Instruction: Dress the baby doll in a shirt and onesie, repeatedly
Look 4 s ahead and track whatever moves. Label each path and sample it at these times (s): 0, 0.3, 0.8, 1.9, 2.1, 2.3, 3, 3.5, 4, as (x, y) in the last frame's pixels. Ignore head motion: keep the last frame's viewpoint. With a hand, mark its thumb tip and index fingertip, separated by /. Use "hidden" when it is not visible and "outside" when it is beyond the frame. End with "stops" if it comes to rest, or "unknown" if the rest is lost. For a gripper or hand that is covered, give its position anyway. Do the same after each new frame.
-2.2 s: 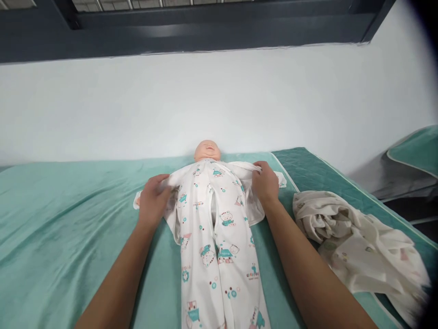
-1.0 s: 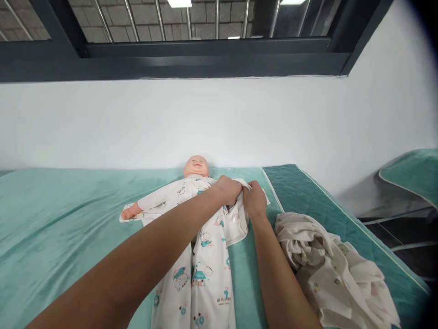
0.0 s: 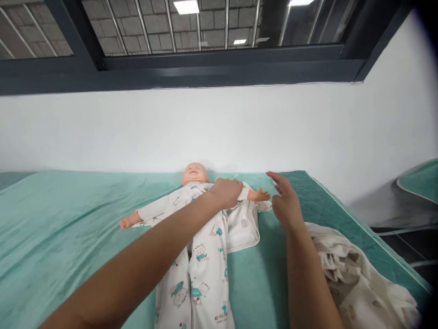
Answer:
baby doll with white cloth body: (195, 193) (203, 203) stops
white baby pants with teal print: (195, 260) (196, 254) (185, 254) outside outside outside outside outside outside
left hand: (238, 201)/(238, 192) (206, 198)/(210, 191) (189, 196)/(188, 205) (162, 271)/(168, 278) (166, 281)/(169, 279) (173, 259)/(173, 257) (184, 306)/(176, 298) (185, 308)/(178, 297) outside
right hand: (270, 196)/(264, 177) (222, 198)/(218, 187) (202, 209)/(202, 195) (218, 278)/(223, 269) (214, 284)/(226, 276) (212, 260)/(223, 259) (213, 264)/(222, 252) outside/(223, 326) outside

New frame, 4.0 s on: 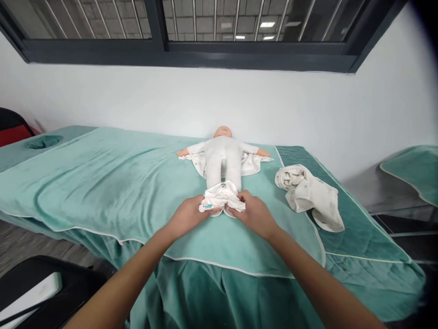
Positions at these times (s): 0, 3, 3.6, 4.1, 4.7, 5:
white baby pants with teal print: (222, 197) (250, 226) (250, 225) (247, 210) (247, 214) (234, 193)
right hand: (231, 207)/(237, 202) (241, 191)/(249, 187) (237, 190)/(246, 186) (242, 191)/(249, 183) (274, 179)/(276, 163) (270, 190)/(264, 175)

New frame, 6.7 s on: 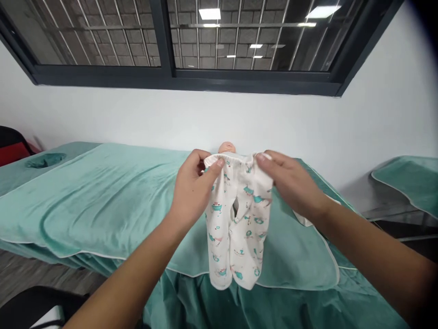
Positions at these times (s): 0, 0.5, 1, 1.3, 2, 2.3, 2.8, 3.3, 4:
baby doll with white cloth body: (227, 150) (227, 150) (227, 150) (219, 165) (220, 160) (197, 158) (162, 160) (164, 158) (176, 162)
white baby pants with teal print: (237, 215) (236, 219) (202, 210) (200, 205) (200, 205) (200, 205) (200, 205) (200, 205) (232, 190)
white baby shirt with teal print: (270, 181) (270, 181) (270, 181) (270, 181) (270, 181) (270, 181) (270, 181) (270, 181) (255, 183)
left hand: (223, 161)/(219, 165) (244, 215)/(242, 204) (195, 183)/(187, 177) (222, 181)/(220, 176) (222, 167)/(224, 167) (193, 161)/(200, 163) (156, 164)/(160, 172) (156, 168)/(154, 168) (233, 185)/(238, 178)
right hand: (257, 156)/(261, 174) (244, 167)/(256, 176) (239, 187)/(242, 182) (229, 168)/(236, 157) (224, 151)/(228, 153) (207, 148)/(213, 148) (174, 150)/(182, 148) (214, 161)/(220, 164) (248, 170)/(240, 172)

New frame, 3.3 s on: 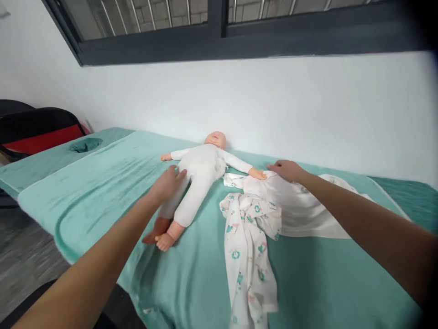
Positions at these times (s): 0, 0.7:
baby doll with white cloth body: (203, 163) (230, 180)
white baby pants with teal print: (248, 247) (360, 273)
white baby shirt with teal print: (305, 208) (410, 263)
left hand: (187, 170)/(183, 169) (347, 245)/(362, 234)
right hand: (266, 166)/(273, 172) (406, 225)/(365, 219)

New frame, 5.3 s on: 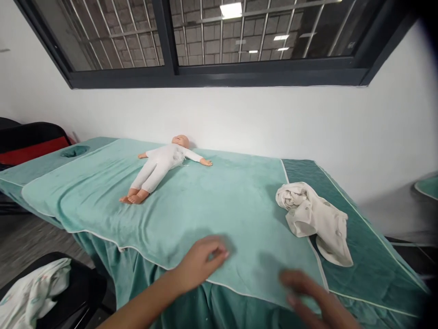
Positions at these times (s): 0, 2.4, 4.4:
cream baby shirt with snaps: (323, 225) (251, 179) (240, 184)
crumpled cream baby garment: (292, 196) (247, 166) hidden
left hand: (230, 253)/(228, 262) (246, 189)/(245, 183) (219, 171)/(223, 173)
right hand: (290, 275)/(284, 258) (253, 171)/(249, 165) unknown

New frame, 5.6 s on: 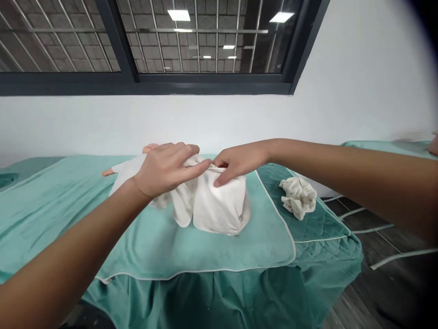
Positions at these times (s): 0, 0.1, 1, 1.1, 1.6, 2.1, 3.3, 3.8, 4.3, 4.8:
cream baby shirt with snaps: (209, 199) (211, 199) (214, 192) (215, 196) (214, 199) (216, 186) (215, 185) (212, 186) (217, 188) (217, 187)
left hand: (195, 161)/(198, 158) (189, 158)/(199, 155) (175, 177)/(176, 176) (180, 182)/(182, 178) (199, 184)/(198, 181) (204, 174)/(199, 166) (203, 196)/(202, 202) (174, 186)/(171, 184) (167, 183)/(169, 180) (171, 181)/(175, 180)
right hand: (216, 184)/(224, 178) (217, 170)/(224, 170) (254, 168)/(250, 168) (246, 175)/(241, 171) (222, 184)/(226, 181) (226, 174)/(230, 167) (234, 197)/(234, 199) (223, 196)/(221, 196) (198, 179)/(201, 172) (198, 178)/(202, 171)

